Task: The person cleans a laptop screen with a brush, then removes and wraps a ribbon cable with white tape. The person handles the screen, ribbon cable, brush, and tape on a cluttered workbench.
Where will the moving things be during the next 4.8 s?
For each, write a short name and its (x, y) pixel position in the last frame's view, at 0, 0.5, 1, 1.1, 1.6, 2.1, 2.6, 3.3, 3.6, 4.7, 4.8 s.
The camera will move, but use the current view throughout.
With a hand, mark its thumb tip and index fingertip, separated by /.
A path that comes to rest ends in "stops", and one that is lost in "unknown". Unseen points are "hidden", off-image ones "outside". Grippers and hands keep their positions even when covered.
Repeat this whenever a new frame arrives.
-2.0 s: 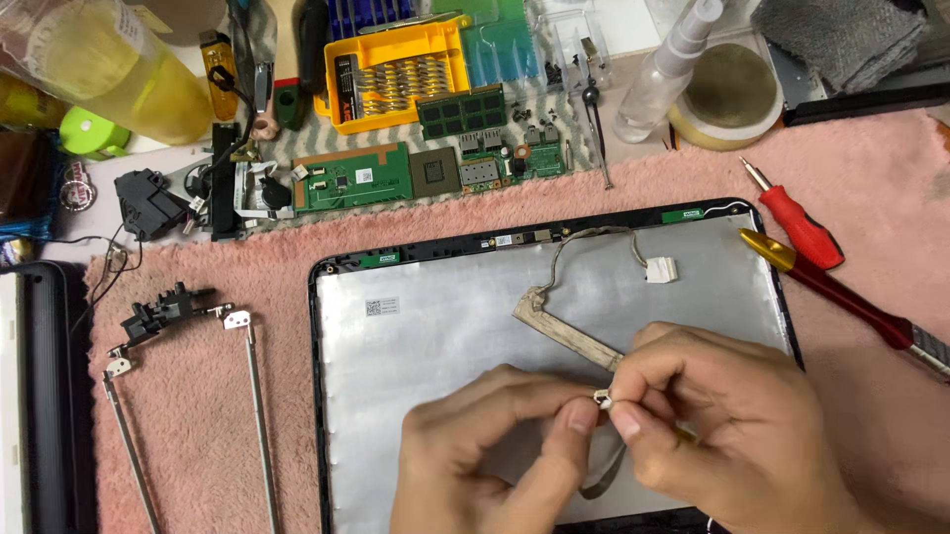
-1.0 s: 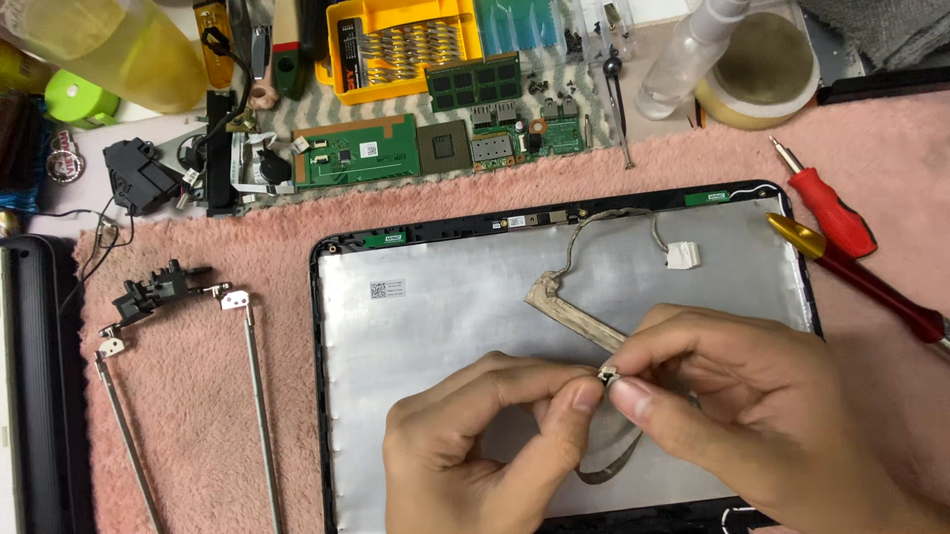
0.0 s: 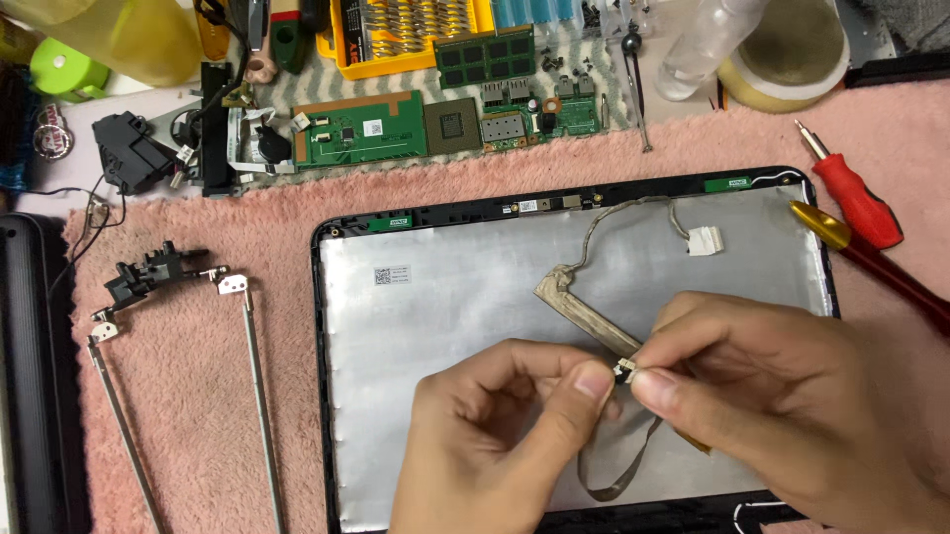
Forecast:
grey laptop ribbon cable: (612, 337) (613, 337) (615, 340) (617, 341) (616, 343) (610, 343) (608, 341) (609, 341) (609, 341) (598, 378) (600, 376)
small piece of white tape: (625, 368) (627, 381) (628, 376) (626, 377) (618, 371) (609, 372) (612, 365) (626, 375) (621, 368) (675, 310) (674, 311)
left hand: (603, 372)/(608, 385) (629, 398)/(623, 384) (612, 398)/(617, 379) (608, 398)/(617, 379) (601, 391)/(603, 369) (584, 378)/(589, 383) (576, 359)/(592, 374) (600, 381)/(610, 381) (599, 381)/(601, 377) (562, 362)/(572, 347) (562, 363)/(565, 322)
right hand: (644, 389)/(640, 395) (647, 393)/(643, 409) (634, 392)/(639, 403) (634, 392)/(635, 403) (629, 383)/(626, 390) (629, 385)/(618, 395) (634, 377)/(625, 387) (650, 386)/(623, 380) (641, 385)/(625, 381) (698, 320)/(688, 316) (694, 319)/(681, 316)

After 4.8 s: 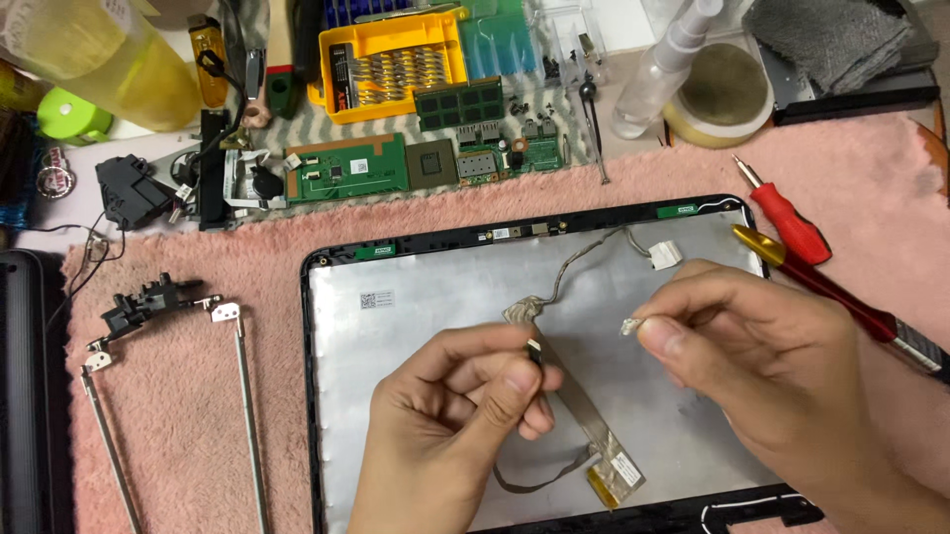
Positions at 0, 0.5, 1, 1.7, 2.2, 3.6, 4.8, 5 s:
grey laptop ribbon cable: (567, 387) (586, 417) (573, 411) (580, 404) (580, 405) (570, 385) stops
small piece of white tape: (629, 325) (624, 390) (598, 409) (642, 337) (639, 342) (610, 338) (584, 406) (582, 406)
left hand: (532, 376)/(535, 339) (536, 383)/(595, 380) (592, 423)/(591, 420) (499, 382)/(575, 342) (499, 370)/(516, 389) (590, 412)/(585, 402) (561, 396)/(565, 366) (577, 418)/(575, 381)
right hand: (647, 332)/(636, 329) (645, 380)/(644, 356) (610, 389)/(619, 353) (666, 340)/(664, 336) (661, 353)/(651, 347) (610, 401)/(625, 337) (603, 425)/(590, 405) (601, 417)/(591, 399)

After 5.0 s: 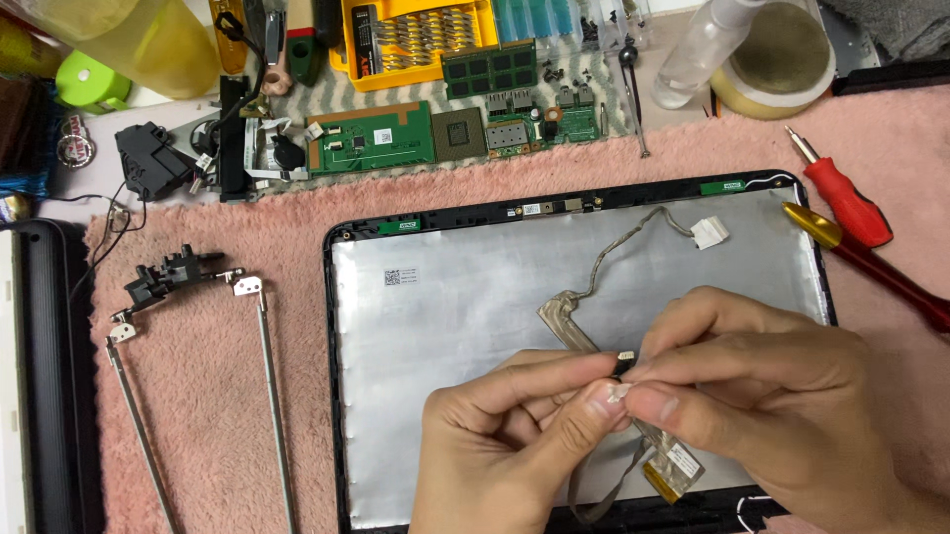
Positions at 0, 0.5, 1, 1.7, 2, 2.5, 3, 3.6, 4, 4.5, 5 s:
small piece of white tape: (619, 392) (621, 375) (626, 383) (614, 381) (611, 391) (617, 379) (618, 380) (640, 400) (649, 420) (617, 369) (614, 378)
left hand: (614, 404)/(612, 365) (619, 405)/(611, 373) (627, 408)/(616, 384) (604, 390)/(604, 391) (604, 395)/(603, 399) (607, 386)/(612, 380) (606, 386)/(609, 383) (636, 406)/(637, 391) (647, 422)/(634, 400) (615, 381)/(630, 376) (613, 394)/(621, 382)
right hand: (638, 404)/(629, 385) (637, 391)/(634, 375) (642, 400)/(641, 382) (634, 401)/(625, 393) (629, 407)/(625, 400) (644, 385)/(638, 394) (633, 383)/(620, 382) (644, 398)/(627, 370) (647, 416)/(620, 381) (637, 390)/(628, 375) (634, 386)/(640, 394)

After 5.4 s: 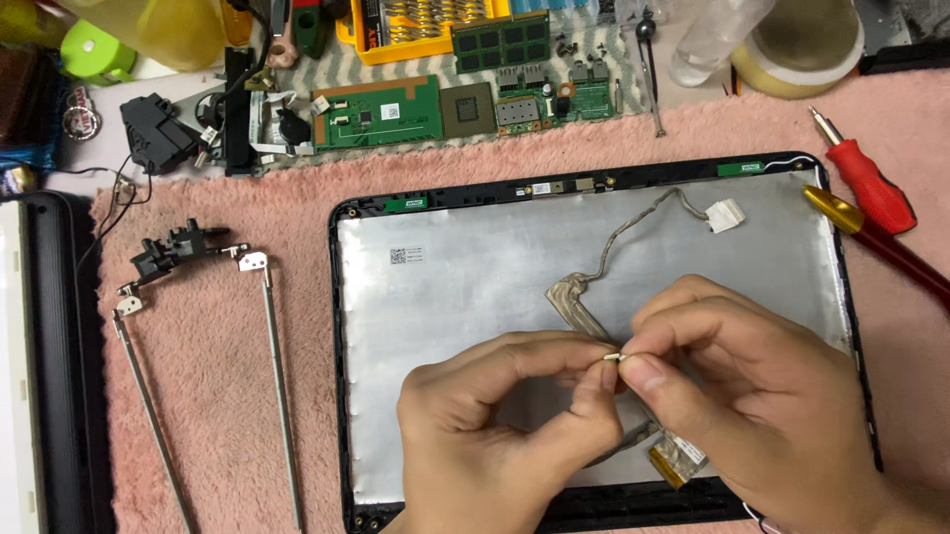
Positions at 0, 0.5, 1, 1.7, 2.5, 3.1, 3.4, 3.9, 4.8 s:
grey laptop ribbon cable: (601, 341) (601, 341) (612, 347) (619, 346) (610, 357) stops
small piece of white tape: (613, 357) (628, 357) (638, 377) (632, 388) (640, 394) (638, 374) (637, 372) (643, 383) (638, 360)
left hand: (616, 376)/(607, 364) (627, 381)/(616, 357) (643, 397)/(644, 369) (639, 400)/(628, 372) (648, 404)/(626, 387) (636, 389)/(616, 372) (626, 382)/(622, 376) (639, 394)/(628, 383) (615, 371)/(624, 348)
right hand: (636, 366)/(636, 369) (655, 380)/(656, 364) (656, 374)/(657, 359) (655, 384)/(646, 374) (650, 383)/(648, 363) (656, 367)/(656, 350) (651, 368)/(652, 358) (658, 372)/(653, 366) (643, 369)/(636, 336)

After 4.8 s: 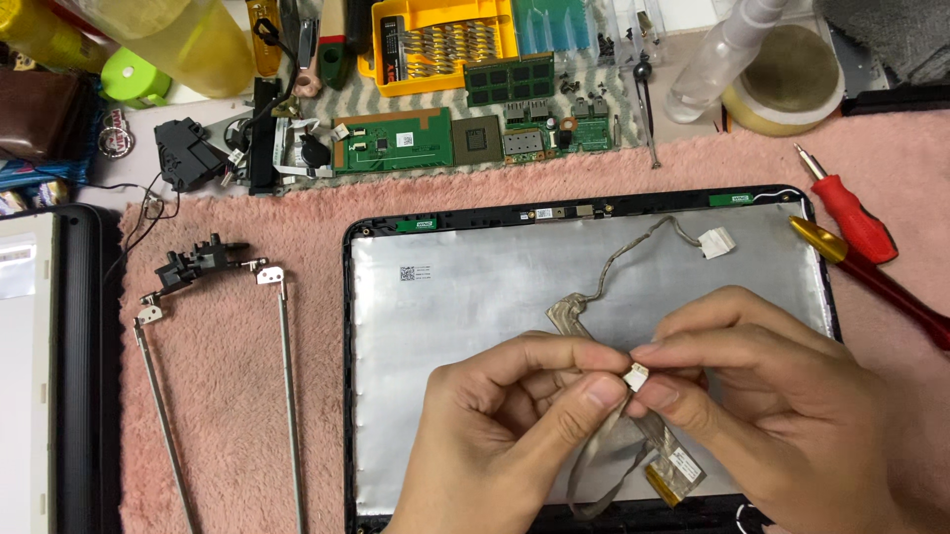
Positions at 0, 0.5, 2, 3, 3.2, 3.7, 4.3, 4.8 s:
small piece of white tape: (635, 377) (644, 372) (639, 399) (631, 394) (629, 392) (632, 392) (619, 377) (618, 371)
left hand: (613, 386)/(622, 365) (636, 395)/(642, 379) (639, 421)/(653, 407) (631, 416)/(651, 406) (627, 416)/(649, 399) (630, 420)/(653, 404) (625, 396)/(648, 391) (625, 398)/(620, 355)
right hand: (640, 386)/(633, 354) (647, 383)/(651, 370) (642, 405)/(637, 398) (635, 398)/(623, 393) (633, 395)/(623, 390) (631, 400)/(627, 390) (627, 384)/(610, 371) (634, 374)/(609, 378)

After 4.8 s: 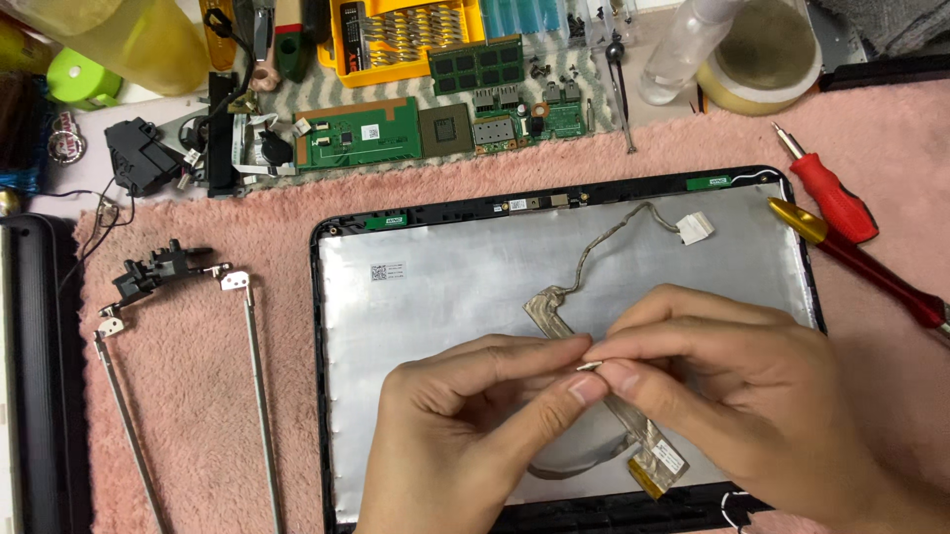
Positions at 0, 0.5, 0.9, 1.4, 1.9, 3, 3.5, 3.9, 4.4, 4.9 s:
grey laptop ribbon cable: (586, 362) (587, 371) (578, 375) (577, 365) (560, 353) (554, 361) (557, 351) (566, 369) (520, 439) (514, 429)
small piece of white tape: (589, 365) (565, 358) (529, 334) (495, 307) (475, 279) (579, 341) (428, 414) (283, 484) stops
left hand: (598, 392)/(592, 348) (572, 379)/(587, 371) (540, 351)/(554, 348) (525, 319)/(540, 312) (488, 293)/(493, 286) (572, 360)/(609, 329) (431, 314)/(462, 216) (543, 356)/(591, 309) (637, 434)/(622, 416) (591, 394)/(586, 381)
right hand: (608, 366)/(583, 371) (624, 355)/(597, 340) (653, 324)/(629, 309) (738, 251)/(733, 227) (706, 249)/(692, 214) (641, 345)/(605, 316) (714, 238)/(694, 208) (702, 257)/(680, 226) (686, 375)/(664, 372) (665, 393)/(635, 367)

